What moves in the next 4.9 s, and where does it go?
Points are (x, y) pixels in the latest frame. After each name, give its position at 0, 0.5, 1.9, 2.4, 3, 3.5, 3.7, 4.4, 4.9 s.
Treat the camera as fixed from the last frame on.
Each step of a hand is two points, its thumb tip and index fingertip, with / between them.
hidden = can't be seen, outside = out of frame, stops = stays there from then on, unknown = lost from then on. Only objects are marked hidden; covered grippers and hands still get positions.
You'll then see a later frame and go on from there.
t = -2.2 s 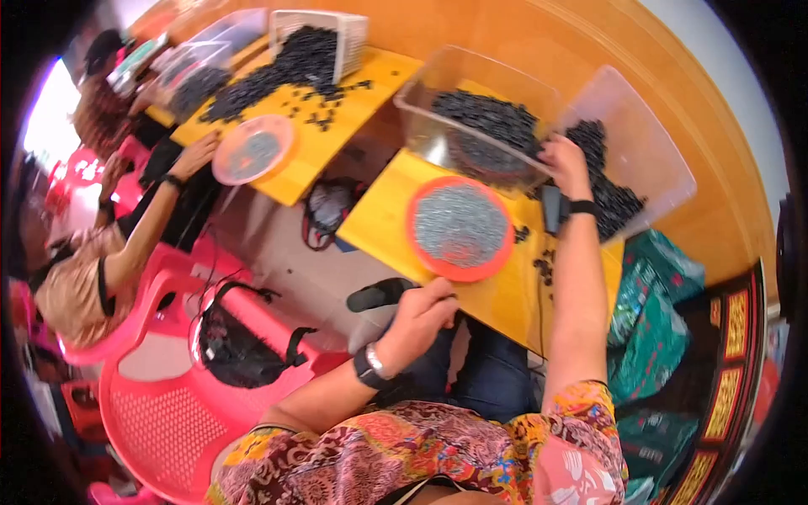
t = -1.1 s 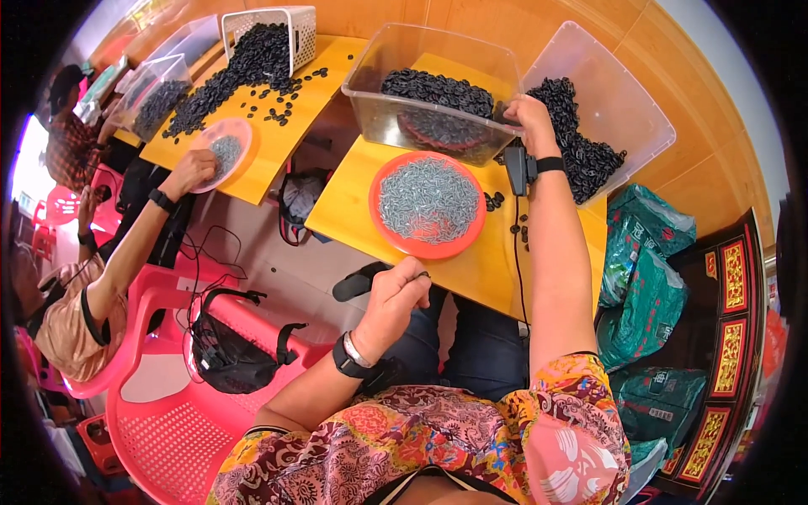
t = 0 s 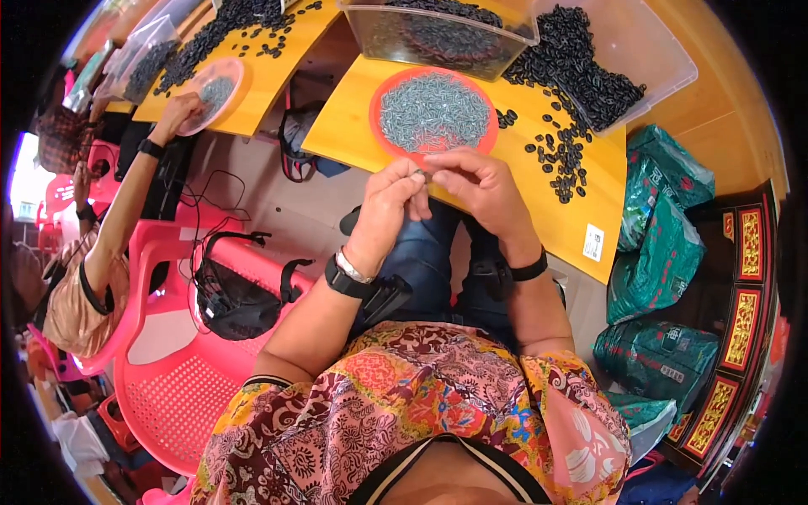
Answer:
small black plastic insert: (422, 174) (439, 190) (449, 202) (447, 201) stops
left hand: (417, 177)/(422, 189) (438, 197)/(436, 200) (446, 206)/(438, 211) stops
right hand: (446, 174)/(435, 159) (448, 184)/(444, 180) (444, 115)/(447, 113) (441, 131)/(441, 132) (441, 116)/(447, 118) (430, 133)/(432, 131) (421, 136)/(428, 134) (443, 110)/(441, 106) (437, 125)/(435, 120)

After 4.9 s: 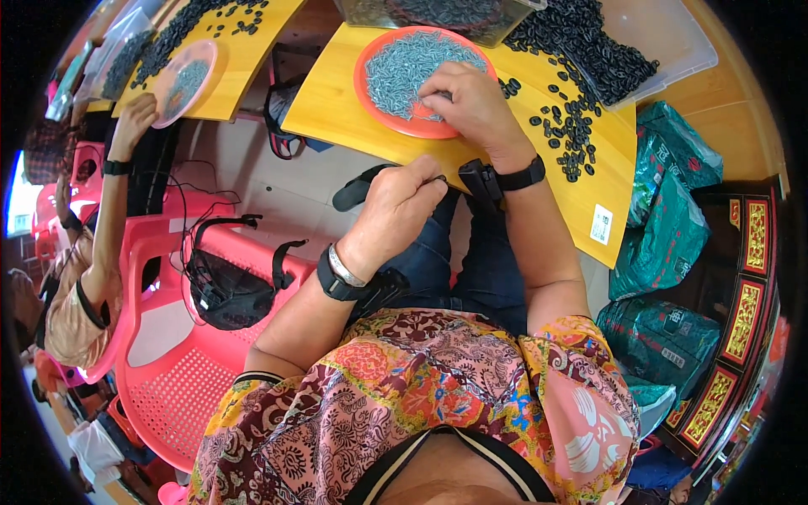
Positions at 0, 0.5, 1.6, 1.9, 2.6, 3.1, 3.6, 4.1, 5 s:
small black plastic insert: (442, 178) (441, 179) (435, 175) (419, 155) (429, 155) (432, 159) (424, 164) (416, 152) (418, 157)
small metal pin: hidden hidden (446, 71) (449, 69) (446, 141) (438, 152) (428, 150) stops
left hand: (440, 188)/(433, 188) (440, 189)/(433, 188) (432, 183)/(428, 188) (417, 160)/(421, 172) (426, 161)/(430, 168) (430, 166)/(428, 175) (424, 169)/(424, 181) (413, 153)/(419, 162) (414, 158)/(419, 170)
right hand: (434, 94)/(431, 89) (425, 107)/(424, 105) (452, 75)/(446, 68) (452, 72)/(446, 65) (458, 143)/(447, 140) (449, 155)/(445, 156) (439, 161)/(437, 165) (537, 113)/(534, 105) (503, 132)/(497, 113)

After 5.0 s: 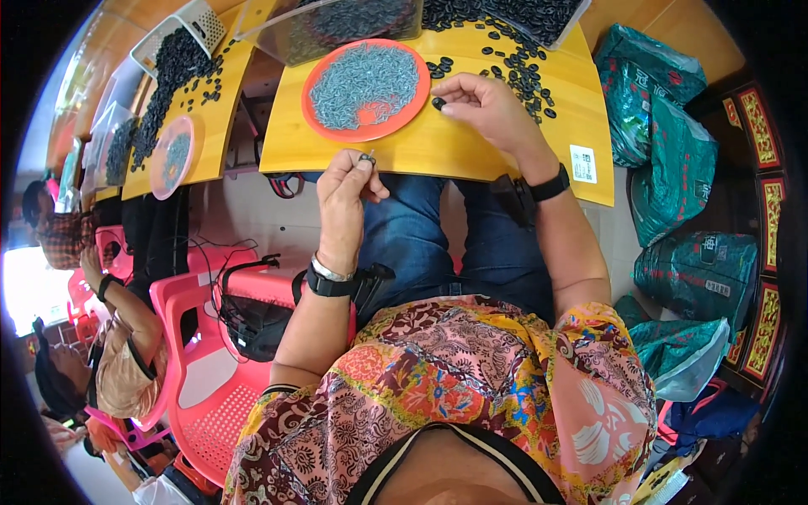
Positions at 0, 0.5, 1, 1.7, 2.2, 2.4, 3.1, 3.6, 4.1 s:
small black plastic insert: (367, 159) (371, 158) (373, 160) (375, 162) (380, 163) (382, 164) (382, 168) (395, 170) (392, 168)
black oval plastic shell: (439, 102) (413, 131) (400, 141) (391, 149) (393, 148) (391, 152) (386, 159) (398, 163) (395, 161)
right hand: (444, 109)/(434, 94) (423, 136)/(418, 120) (411, 145)/(397, 131) (402, 156)/(391, 139) (403, 154)/(392, 138) (401, 158)/(389, 142) (395, 177)/(382, 154) (406, 183)/(391, 159) (407, 179)/(388, 155)

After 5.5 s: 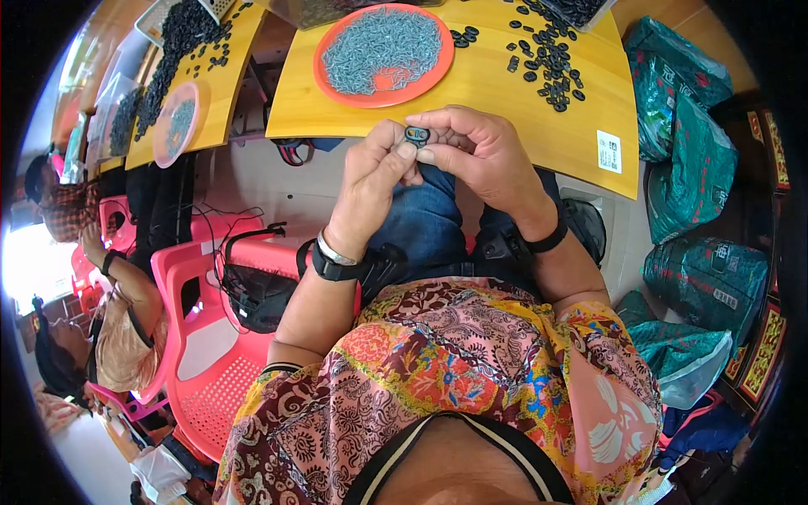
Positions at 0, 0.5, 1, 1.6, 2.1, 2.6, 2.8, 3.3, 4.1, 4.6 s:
left hand: (407, 146)/(409, 157) (418, 153)/(406, 149) (413, 147)/(410, 148) stops
right hand: (424, 156)/(409, 127) (426, 167)/(410, 139) (424, 156)/(409, 137) outside (525, 66)/(518, 53) (516, 66)/(516, 62) (518, 63)/(518, 65) (489, 37)/(477, 31) (422, 127)/(409, 115) (422, 135)/(409, 123)

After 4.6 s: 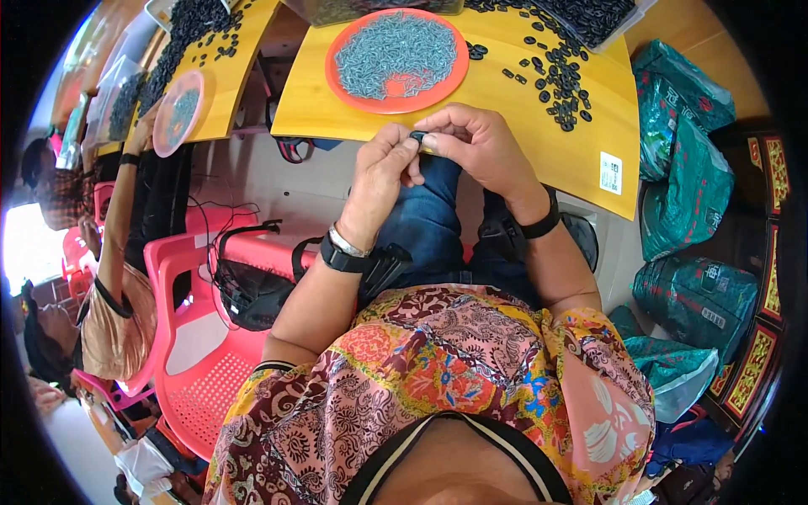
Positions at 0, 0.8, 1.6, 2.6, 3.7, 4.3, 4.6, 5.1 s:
black oval plastic shell: (418, 136) (414, 140) (416, 139) (401, 137) (406, 140) (415, 137) (420, 140) (431, 142)
small black plastic insert: (521, 80) (521, 80) (521, 80) hidden hidden (437, 125) (434, 129) (511, 100)
left hand: (409, 139)/(417, 151) (401, 133)/(412, 144) (410, 140)/(419, 140) (393, 134)/(403, 140) (400, 138)/(408, 145) (410, 138)/(417, 144) (412, 140)/(422, 145) (429, 145)/(431, 153)
right hand: (429, 142)/(417, 129) (424, 155)/(421, 140) (431, 150)/(431, 137) (521, 79)/(525, 73) (526, 82)/(528, 79) (447, 128)/(442, 120) (442, 134)/(438, 127) (515, 106)/(510, 95)

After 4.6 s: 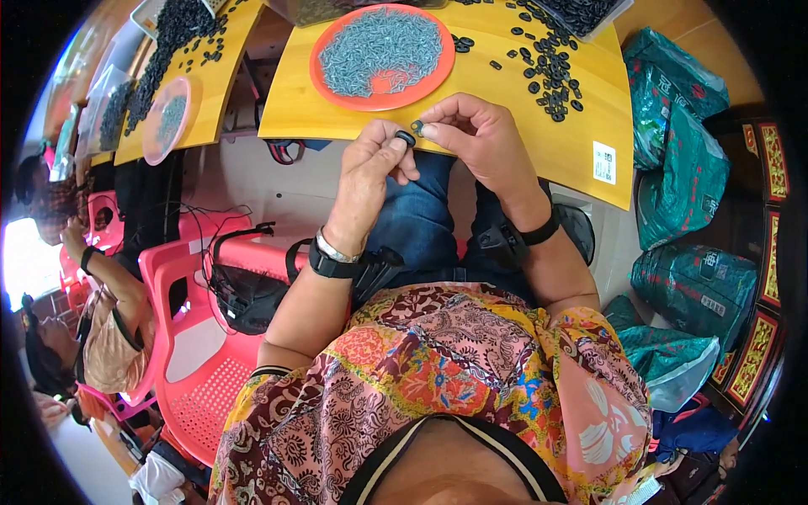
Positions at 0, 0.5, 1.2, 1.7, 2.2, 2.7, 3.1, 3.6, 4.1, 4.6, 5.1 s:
black oval plastic shell: (405, 138) (417, 139) hidden hidden hidden hidden hidden hidden hidden (453, 167) (449, 173)
small black plastic insert: (418, 126) (498, 92) (465, 105) hidden hidden hidden hidden hidden hidden hidden hidden
small metal pin: hidden hidden hidden hidden hidden hidden hidden hidden hidden (501, 163) (479, 178)
left hand: (397, 138)/(408, 142) (416, 142)/(418, 150) (444, 117)/(452, 122) (403, 112)/(408, 121) (369, 83)/(377, 90) (371, 68)/(380, 75) (361, 90)/(371, 95) (368, 90)/(378, 96) (380, 80)/(387, 87) (441, 174)/(458, 170) (443, 183)/(448, 177)
right hand: (428, 131)/(423, 124) (502, 98)/(496, 87) (470, 108)/(467, 104) (423, 108)/(421, 105) (413, 45)/(417, 46) (418, 40)/(422, 38) (420, 14)/(419, 13) outside (495, 63)/(486, 54) (527, 179)/(521, 164) (508, 193)/(507, 176)

